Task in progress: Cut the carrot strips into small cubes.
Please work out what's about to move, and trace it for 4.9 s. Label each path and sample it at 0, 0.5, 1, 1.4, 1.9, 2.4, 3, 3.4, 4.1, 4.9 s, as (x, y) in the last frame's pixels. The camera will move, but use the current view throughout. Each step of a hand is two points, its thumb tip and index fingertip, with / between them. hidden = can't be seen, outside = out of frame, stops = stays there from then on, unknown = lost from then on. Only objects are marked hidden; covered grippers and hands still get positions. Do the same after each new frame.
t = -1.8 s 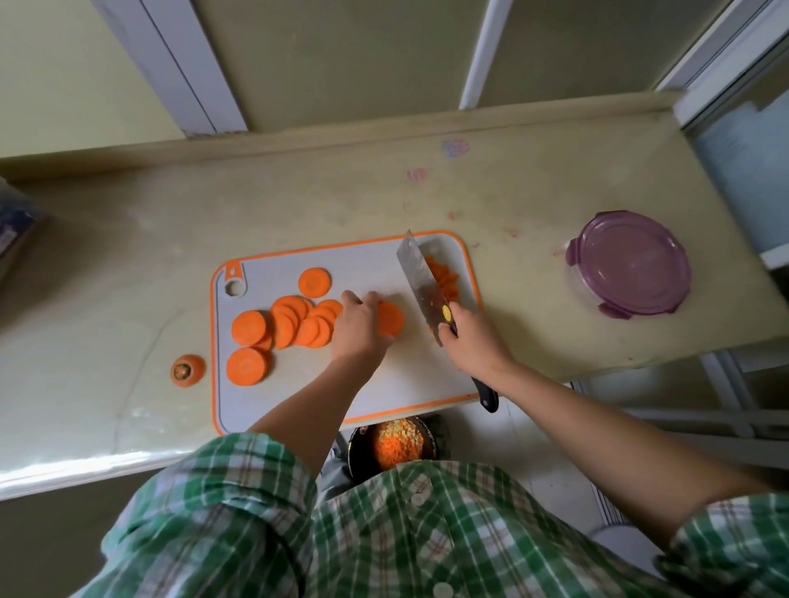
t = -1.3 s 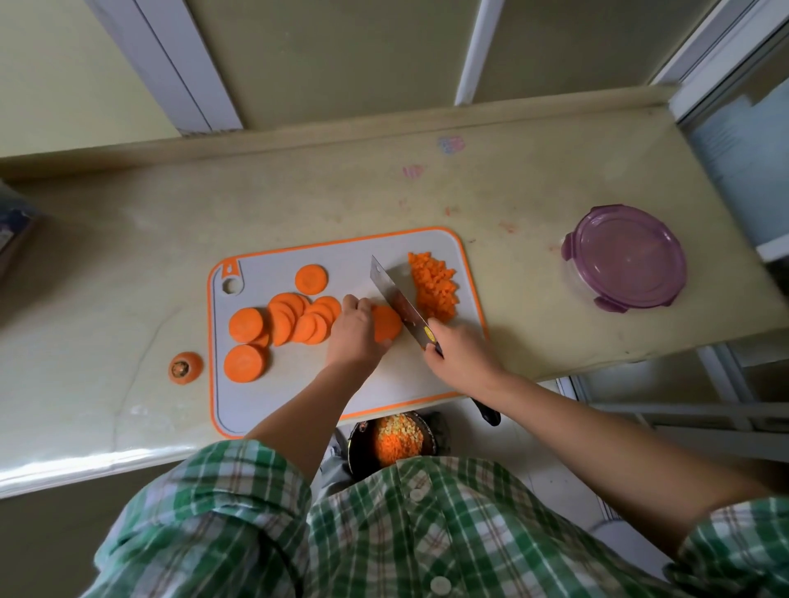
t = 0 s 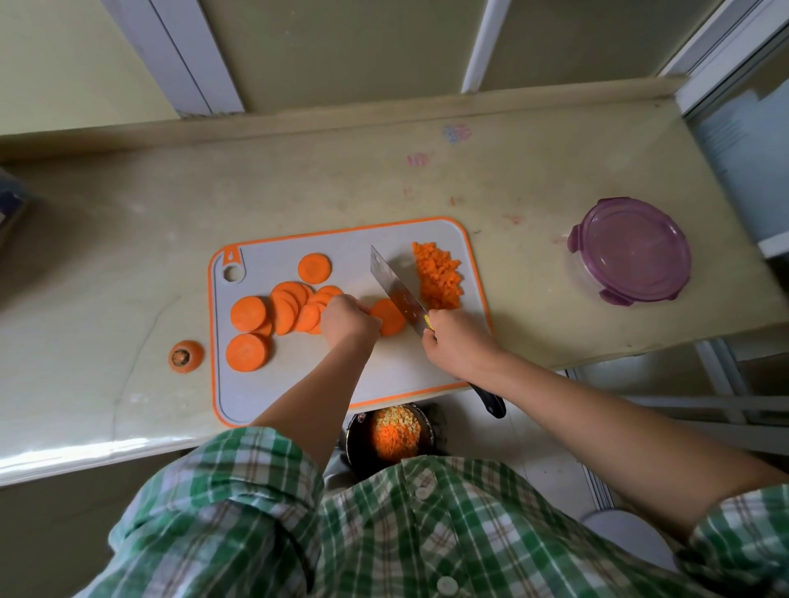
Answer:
cleaver with black handle: (415, 313) (407, 308) (409, 302) (407, 310) (402, 303) (406, 309) (399, 306) (400, 290) (395, 308) (399, 309)
right hand: (427, 325)/(433, 333) (417, 325)/(424, 334) (419, 315)/(426, 326) (418, 327)/(425, 337) (412, 322)/(418, 331) (420, 322)/(427, 336) (409, 326)/(416, 339) (409, 303)/(415, 316) (406, 326)/(411, 338) (409, 324)/(415, 334)

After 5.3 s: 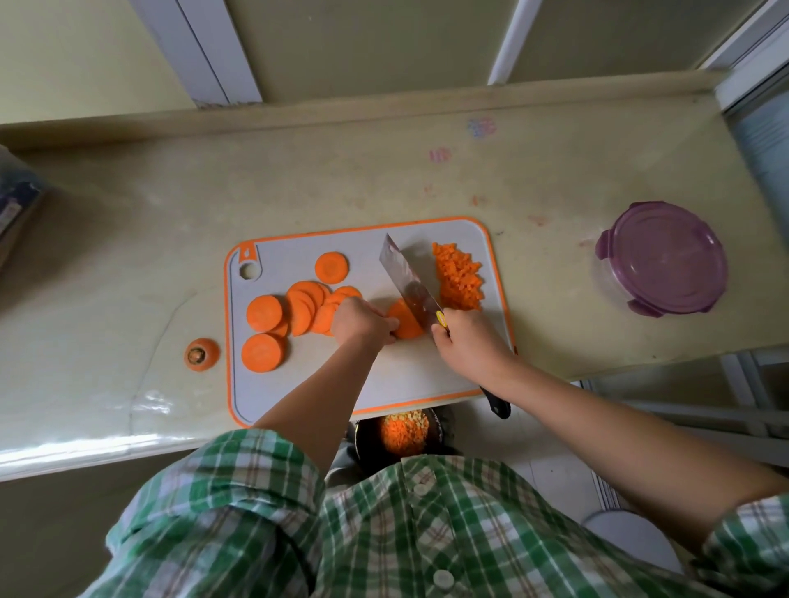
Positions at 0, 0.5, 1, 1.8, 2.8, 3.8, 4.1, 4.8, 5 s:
cleaver with black handle: (428, 308) (433, 309) (425, 317) (413, 314) stops
right hand: (436, 321)/(446, 336) (441, 323)/(450, 337) (435, 331)/(443, 344) (421, 331)/(427, 342) (423, 335)/(430, 347) (424, 336)/(426, 331) (419, 338)/(422, 340) (420, 327)/(423, 327) (419, 332)/(424, 333)

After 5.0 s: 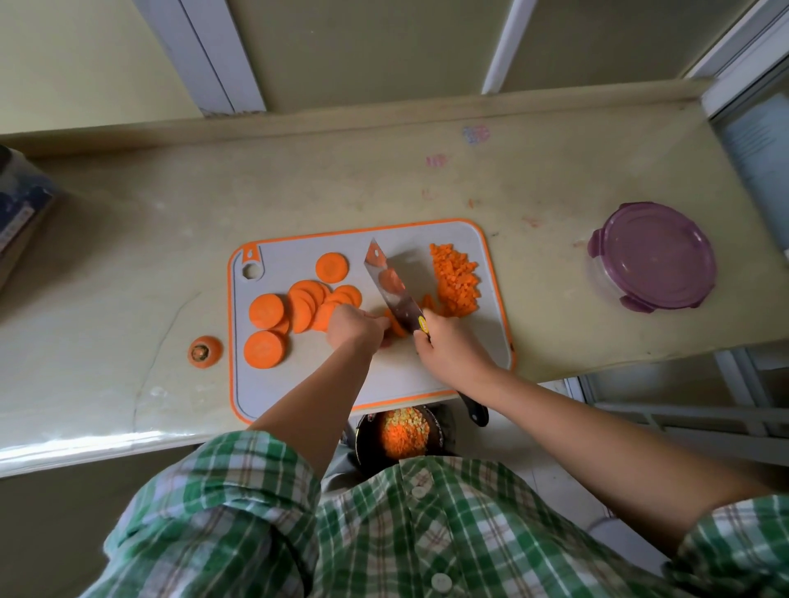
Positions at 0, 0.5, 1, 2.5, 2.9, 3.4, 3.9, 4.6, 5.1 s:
cleaver with black handle: (409, 313) (408, 323) (401, 315) (492, 293) (488, 288) (484, 288) (494, 291) (511, 286) (520, 283)
bunch of carrot slices and strips: (399, 323) (409, 312) (411, 305) (450, 307) (446, 304) (407, 309) (419, 284) stops
left hand: (391, 321)/(386, 330) (384, 323)/(382, 330) (386, 321)/(384, 329) (417, 321)/(429, 296) (416, 319)/(416, 306) (385, 297)/(386, 288) (417, 318)/(433, 312) (437, 304)/(458, 299) (442, 296)/(462, 297)
right hand: (417, 328)/(421, 330) (420, 342)/(425, 348) (408, 333)/(412, 333) (489, 304)/(495, 318) (486, 300)/(494, 313) (482, 301)/(492, 313) (491, 301)/(500, 316) (506, 293)/(511, 308) (514, 288)/(513, 302)

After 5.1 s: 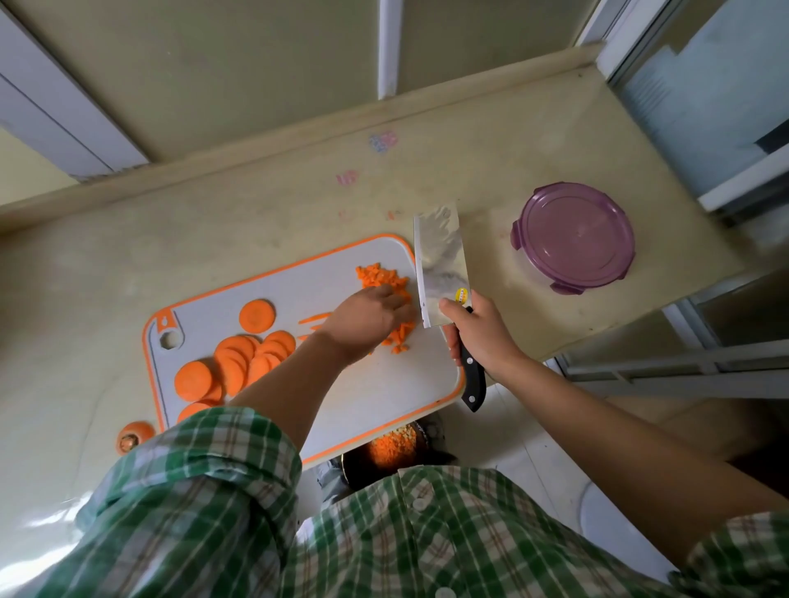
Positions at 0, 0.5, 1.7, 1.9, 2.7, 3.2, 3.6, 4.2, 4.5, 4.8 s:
cleaver with black handle: (448, 295) (441, 295) (391, 332) (381, 340) (382, 316) (378, 313) (385, 317) (386, 312) (383, 311) (382, 303)
bunch of carrot slices and strips: (317, 332) (317, 332) (324, 353) (328, 352) (315, 352) (315, 349) (319, 346) (325, 344) stops
left hand: (378, 320)/(398, 317) (377, 309)/(378, 304) (345, 360)/(336, 332) (345, 359)/(337, 332) (305, 345)/(308, 317) (304, 342)/(307, 324) (316, 334)/(311, 318) (303, 322)/(308, 315) (300, 321)/(302, 307) (324, 315)/(309, 301)
right hand: (443, 302)/(445, 315) (437, 303)/(444, 317) (396, 344)/(401, 354) (387, 352)/(395, 360) (387, 326)/(395, 335) (383, 325)/(388, 333) (390, 328)/(393, 335) (391, 322)/(397, 331) (387, 320)/(392, 330) (388, 317)/(395, 321)

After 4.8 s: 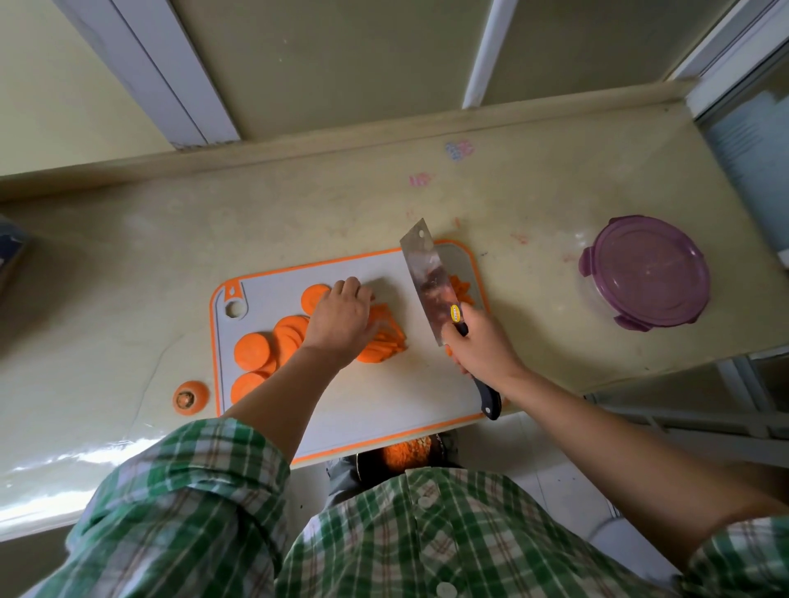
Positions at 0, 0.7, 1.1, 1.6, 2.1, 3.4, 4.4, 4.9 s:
cleaver with black handle: (443, 307) (385, 339) (429, 331) (422, 325) (433, 330) (432, 313) (434, 310) (443, 303)
left hand: (382, 310)/(368, 294) (355, 290)/(367, 316) (396, 285)/(407, 307) (385, 284)/(397, 302) (398, 282)/(411, 306) (363, 319)/(361, 303) (373, 344)/(391, 322) (384, 335)/(384, 321)
right hand: (447, 322)/(452, 327) (399, 356)/(374, 323) (449, 323)/(435, 295) (456, 313)/(428, 293) (461, 306)/(442, 275) (440, 333)/(450, 340) (443, 332)/(451, 339) (450, 325)/(447, 329)

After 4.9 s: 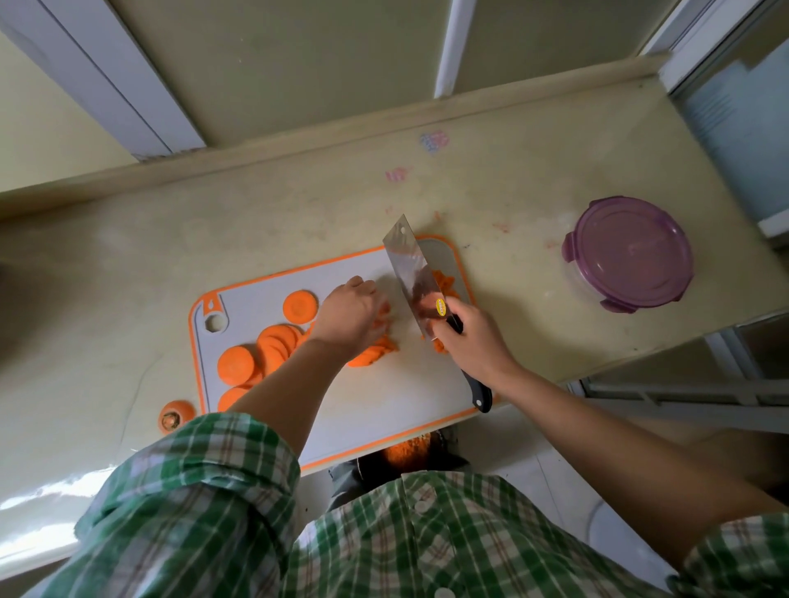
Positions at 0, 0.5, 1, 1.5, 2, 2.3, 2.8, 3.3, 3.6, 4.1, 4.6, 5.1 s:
cleaver with black handle: (428, 301) (441, 294) (421, 303) (423, 301) (429, 300) (415, 306) (416, 301) (408, 310) (404, 309) (403, 307) (406, 294) (395, 304)
bunch of carrot slices and strips: (375, 338) (377, 338) (372, 338) (376, 325) (365, 309) (364, 308) (362, 310) (366, 307) (367, 307) (371, 312) (370, 303) (373, 305)
left hand: (371, 337)/(370, 324) (392, 309)/(397, 297) (369, 345)/(370, 308) (380, 330)/(370, 304) (360, 314)/(350, 297) (358, 313)/(348, 293) (334, 336)/(328, 313) (340, 329)/(333, 317) (347, 314)/(351, 297) (370, 325)/(362, 304) (368, 318)/(360, 298) (366, 322)/(363, 310)
right hand: (436, 323)/(433, 327) (449, 315)/(440, 313) (426, 322)/(425, 326) (430, 323)/(425, 326) (435, 321)/(442, 325) (420, 323)/(430, 329) (426, 327)/(439, 328) (420, 334)/(434, 337) (416, 334)/(430, 336) (416, 335)/(430, 336) (413, 309)/(419, 311) (408, 317)/(412, 320)

